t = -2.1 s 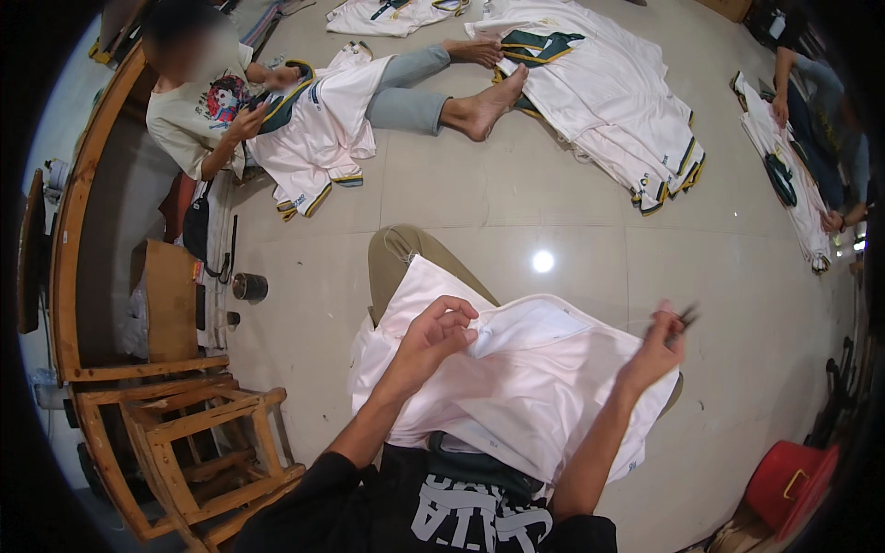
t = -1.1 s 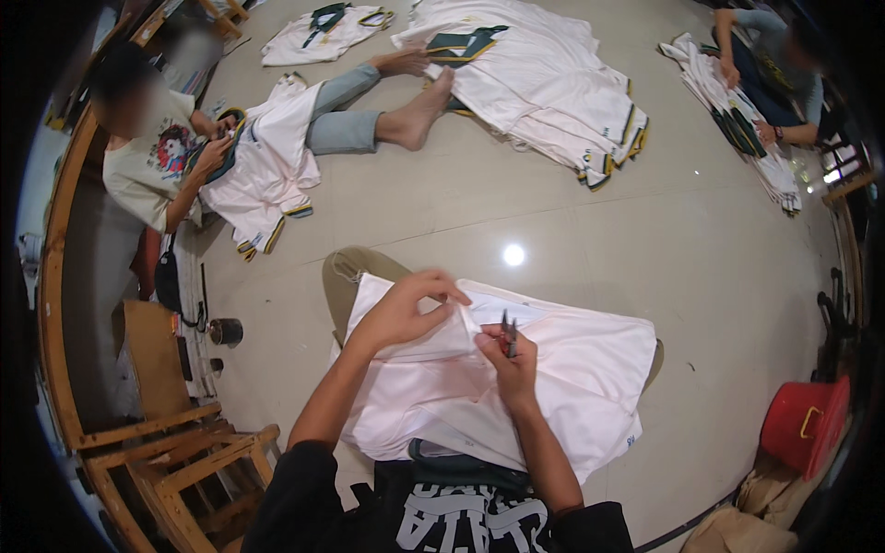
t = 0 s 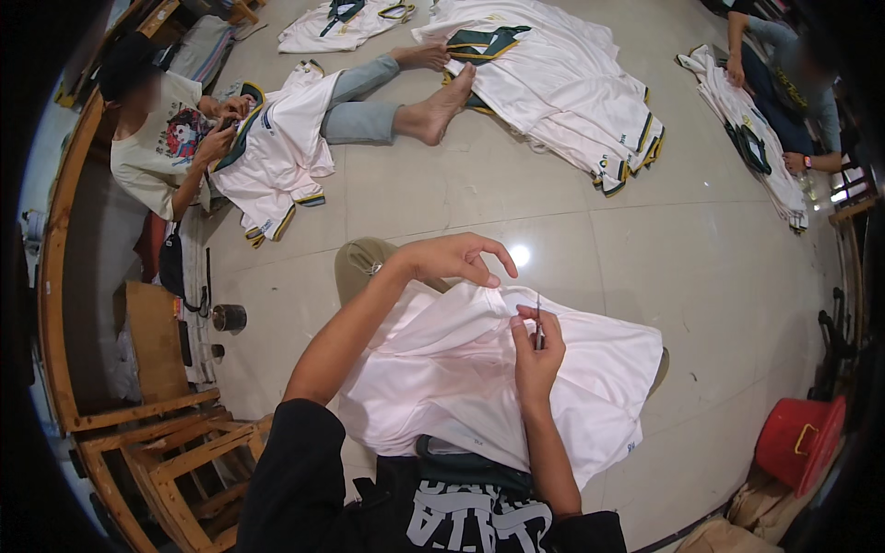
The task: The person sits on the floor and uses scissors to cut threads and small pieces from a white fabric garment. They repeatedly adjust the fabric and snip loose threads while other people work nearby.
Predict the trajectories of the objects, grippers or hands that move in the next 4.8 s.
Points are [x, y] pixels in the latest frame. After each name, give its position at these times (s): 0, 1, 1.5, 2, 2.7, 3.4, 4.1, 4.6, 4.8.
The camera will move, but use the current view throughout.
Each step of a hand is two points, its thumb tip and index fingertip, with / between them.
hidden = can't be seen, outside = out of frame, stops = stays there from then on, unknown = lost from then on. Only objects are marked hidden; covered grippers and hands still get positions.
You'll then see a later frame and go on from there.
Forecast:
white polo shirt with green collar: [491, 387] [462, 351] stops
red-handled thread snips: [538, 326] [506, 274] [526, 249] [539, 265] [511, 254] [514, 257] [489, 269] [486, 276] [509, 273]
left hand: [498, 289]/[502, 287] [485, 258]/[500, 258] [482, 257]/[494, 260] [483, 255]/[497, 256] [480, 255]/[491, 260] [485, 254]/[484, 256] [485, 254]/[482, 256] [499, 225]/[510, 221] [492, 246]/[499, 254]
right hand: [518, 317]/[519, 315] [486, 269]/[490, 275] [508, 253]/[507, 261] [516, 258]/[518, 265] [494, 257]/[493, 265] [509, 260]/[515, 267] [484, 272]/[493, 273] [482, 281]/[489, 278] [494, 277]/[502, 273]

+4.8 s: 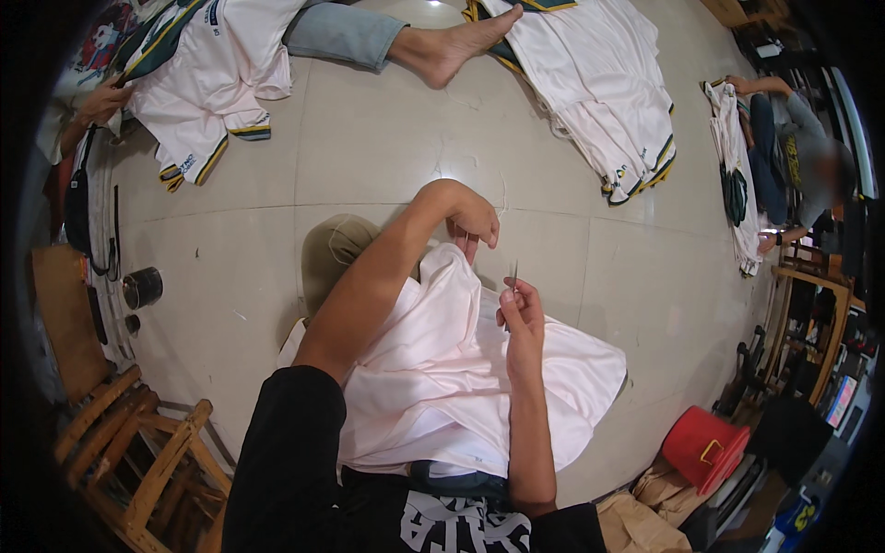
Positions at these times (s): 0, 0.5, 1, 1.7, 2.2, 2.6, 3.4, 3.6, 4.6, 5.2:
white polo shirt with green collar: [460, 377] [463, 376] [463, 377] [461, 381] [462, 375] [478, 384] [502, 402] [494, 396] [475, 389] [481, 382]
red-handled thread snips: [516, 289] [556, 327] [505, 302] [498, 292] [494, 289] [541, 307] [501, 317] [521, 308] [489, 317] [488, 314]
left hand: [490, 240]/[490, 246] [501, 257]/[497, 259] [493, 269]/[503, 264] [496, 270]/[509, 267] [496, 265]/[509, 263] [498, 267]/[504, 264] [505, 306]/[503, 301] [488, 278]/[487, 276] [473, 287]/[475, 282] [475, 280]/[475, 280]
right hand: [501, 293]/[504, 283] [533, 327]/[538, 323] [489, 310]/[505, 299] [487, 296]/[498, 293] [482, 296]/[495, 284] [529, 309]/[540, 300] [491, 318]/[492, 307] [501, 310]/[501, 302] [483, 329]/[495, 314] [480, 329]/[485, 314]

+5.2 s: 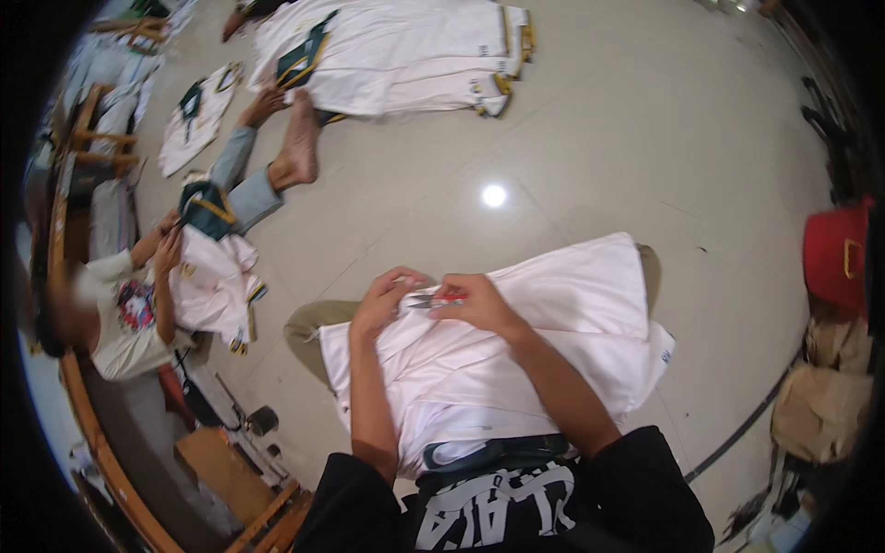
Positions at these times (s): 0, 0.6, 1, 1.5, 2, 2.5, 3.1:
white polo shirt with green collar: [491, 357] [500, 351] [503, 353] [494, 354] [490, 349] [486, 357] [482, 389]
red-handled thread snips: [437, 299] [580, 252] [690, 280] [657, 303] [637, 343] [666, 237] [744, 306]
left hand: [415, 280]/[422, 279] [405, 269]/[415, 275] [331, 312]/[317, 300] [323, 313]/[313, 304] [528, 394]/[539, 368] [340, 303]/[333, 299] [307, 400]/[311, 370]
right hand: [433, 315]/[440, 299] [563, 261]/[579, 247] [669, 271]/[671, 272] [636, 293]/[638, 284] [616, 345]/[615, 336] [643, 234]/[649, 233] [737, 309]/[723, 303]

